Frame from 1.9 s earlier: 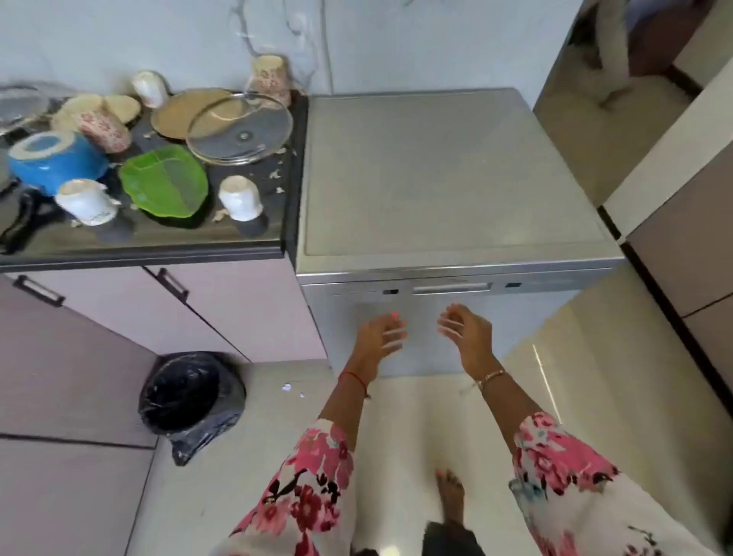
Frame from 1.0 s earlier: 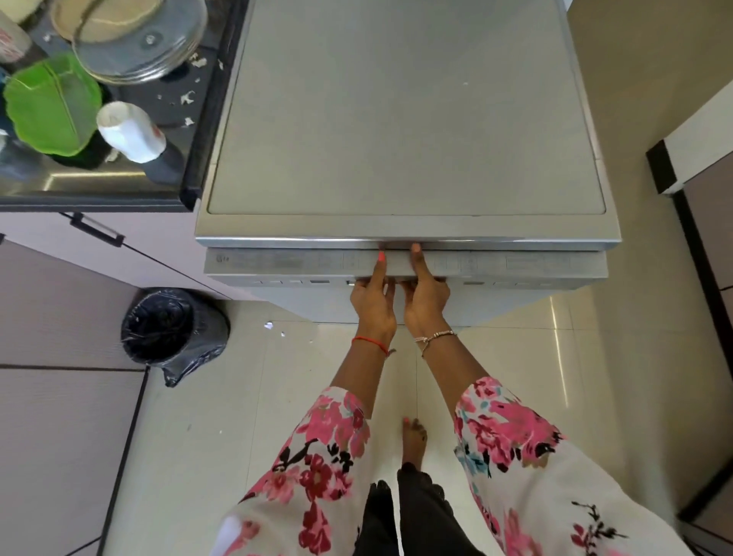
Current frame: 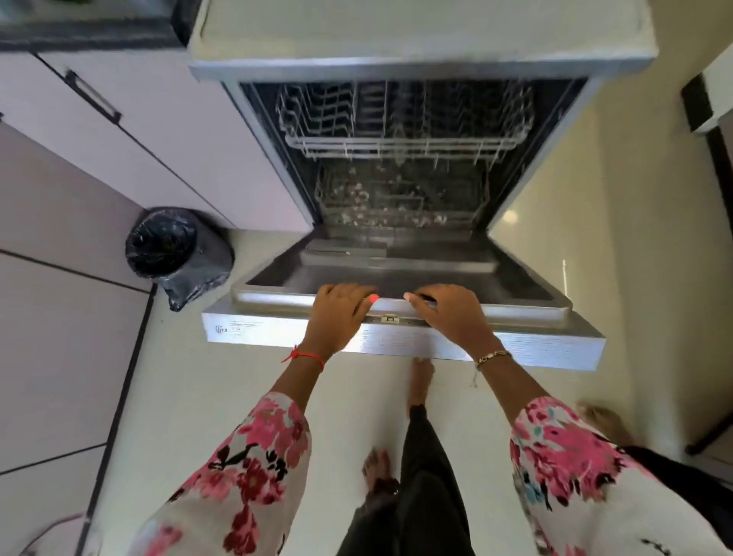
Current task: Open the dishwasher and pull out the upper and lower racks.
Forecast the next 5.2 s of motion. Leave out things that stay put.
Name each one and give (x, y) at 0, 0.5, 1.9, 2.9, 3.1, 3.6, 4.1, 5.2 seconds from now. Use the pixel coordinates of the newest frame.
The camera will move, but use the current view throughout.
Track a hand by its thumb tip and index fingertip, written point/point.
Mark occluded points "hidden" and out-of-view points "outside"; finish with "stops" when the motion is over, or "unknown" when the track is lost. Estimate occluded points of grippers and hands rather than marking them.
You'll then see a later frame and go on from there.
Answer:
silver dishwasher door: (401, 287) (394, 338) (395, 328) stops
wire dishwasher rack with plate tines: (401, 195) (401, 195) (401, 195) (403, 181) (402, 190) (398, 243) (397, 290) (394, 304)
left hand: (372, 294)/(373, 288) (374, 421)/(376, 403) (381, 311)/(381, 317) (377, 209)/(380, 214) (374, 231)/(377, 234) (369, 321)/(371, 323) (364, 382)/(367, 382) (395, 150)/(396, 143)
right hand: (408, 291)/(418, 303) (395, 425)/(405, 404) (406, 307)/(409, 319) (416, 208)/(415, 213) (417, 232)/(416, 237) (412, 321)/(409, 327) (412, 383)/(408, 385) (430, 142)/(430, 141)

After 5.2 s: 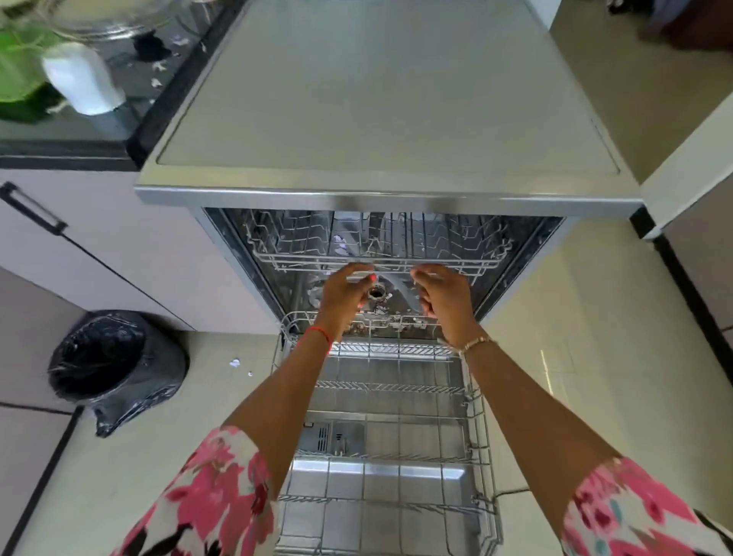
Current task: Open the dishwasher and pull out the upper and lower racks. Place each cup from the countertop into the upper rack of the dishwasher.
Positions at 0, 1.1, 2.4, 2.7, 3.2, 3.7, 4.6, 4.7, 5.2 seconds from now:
wire dishwasher rack with spray arm: (378, 241) (377, 273) (375, 367) (374, 374) (373, 388) (386, 374) stops
left hand: (373, 279)/(374, 271) (354, 337)/(358, 335) outside outside outside outside outside outside outside
right hand: (412, 272)/(412, 271) (415, 344)/(418, 346) outside outside outside outside outside outside outside

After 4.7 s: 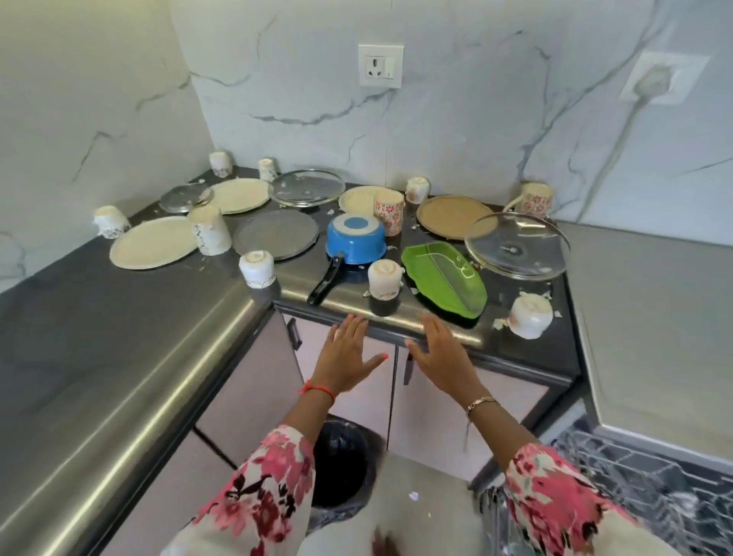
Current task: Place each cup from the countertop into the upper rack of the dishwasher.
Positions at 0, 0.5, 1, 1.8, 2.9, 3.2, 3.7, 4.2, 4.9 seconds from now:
small white cup: (385, 279) (381, 280) (383, 283) (439, 472) outside outside outside outside outside
left hand: (386, 352)/(364, 316) (389, 311)/(363, 278) (388, 314)/(362, 282) (436, 532)/(393, 442) outside outside outside outside outside
right hand: (408, 341)/(417, 316) (381, 291)/(371, 256) (383, 297)/(374, 265) (429, 505)/(430, 443) outside outside outside outside outside

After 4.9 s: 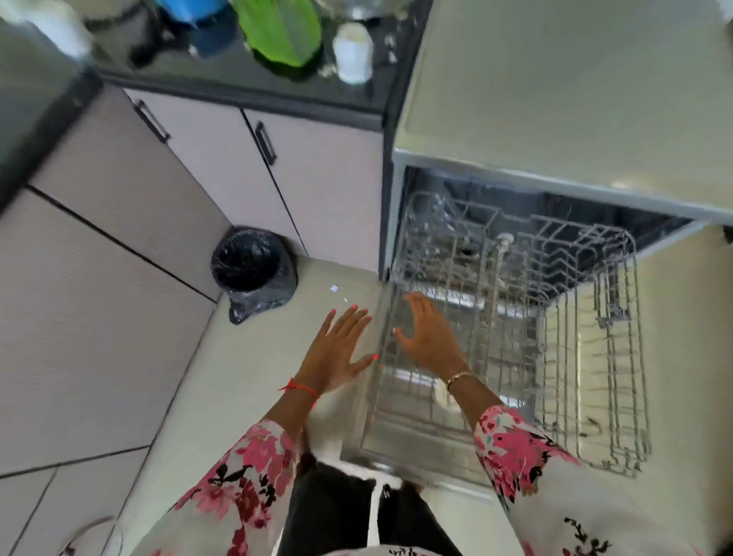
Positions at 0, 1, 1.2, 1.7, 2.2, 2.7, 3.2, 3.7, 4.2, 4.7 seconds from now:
small white cup: (353, 53) (346, 53) (352, 58) (352, 63) (337, 96) (357, 332) (468, 410) (465, 357) (454, 357) (450, 357)
left hand: (376, 353)/(366, 322) (257, 93)/(251, 65) (260, 79)/(254, 59) (265, 85)/(256, 68) (261, 132)/(249, 97) (296, 349)/(295, 294) (401, 434)/(401, 381) (415, 423)/(426, 408) (400, 435)/(425, 417) (399, 434)/(424, 416)
right hand: (396, 328)/(407, 295) (323, 69)/(338, 35) (333, 67)/(339, 32) (345, 73)/(344, 40) (320, 107)/(338, 70) (340, 350)/(357, 307) (452, 427)/(472, 388) (459, 375)/(469, 342) (447, 370)/(452, 339) (441, 369)/(449, 342)

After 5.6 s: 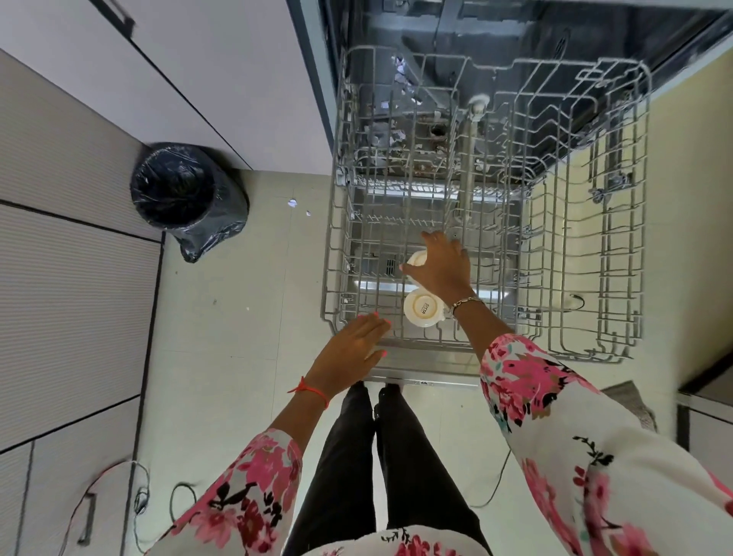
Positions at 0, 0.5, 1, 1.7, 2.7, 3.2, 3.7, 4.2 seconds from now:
small white cup: outside outside outside outside outside (44, 182) (253, 313) (437, 294)
left hand: (385, 349)/(387, 325) (155, 221)/(139, 175) outside outside outside outside (186, 357)/(197, 275) (391, 342)/(369, 266)
right hand: (403, 265)/(424, 232) (211, 164)/(230, 135) outside outside outside (34, 206)/(25, 146) (237, 341)/(251, 281) (424, 320)/(445, 261)

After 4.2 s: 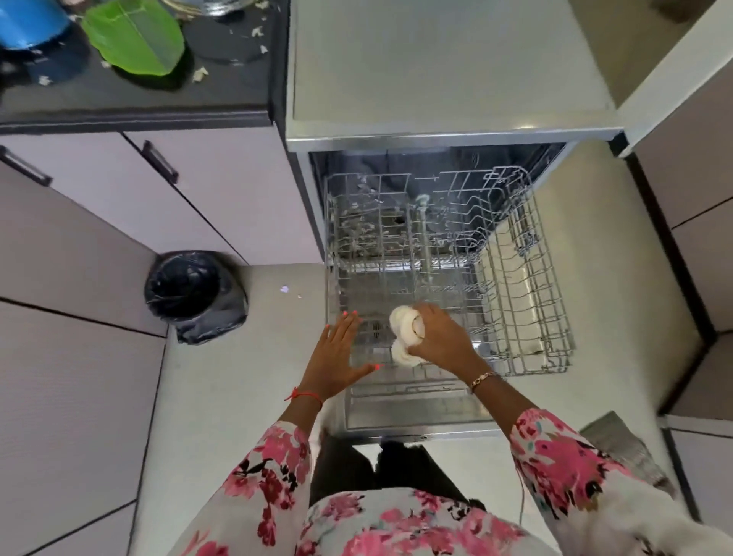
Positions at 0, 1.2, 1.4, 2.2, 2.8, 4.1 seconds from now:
small white cup: (412, 329) (396, 288) (397, 290) (392, 286) (392, 286) hidden
left hand: (383, 363)/(360, 315) (379, 389)/(388, 378) (379, 389)/(388, 378) (377, 380)/(380, 365) (123, 231)/(128, 216) outside
right hand: (406, 349)/(414, 305) (390, 304)/(397, 274) (390, 305)/(399, 275) (376, 292)/(393, 262) (189, 206)/(213, 193) outside

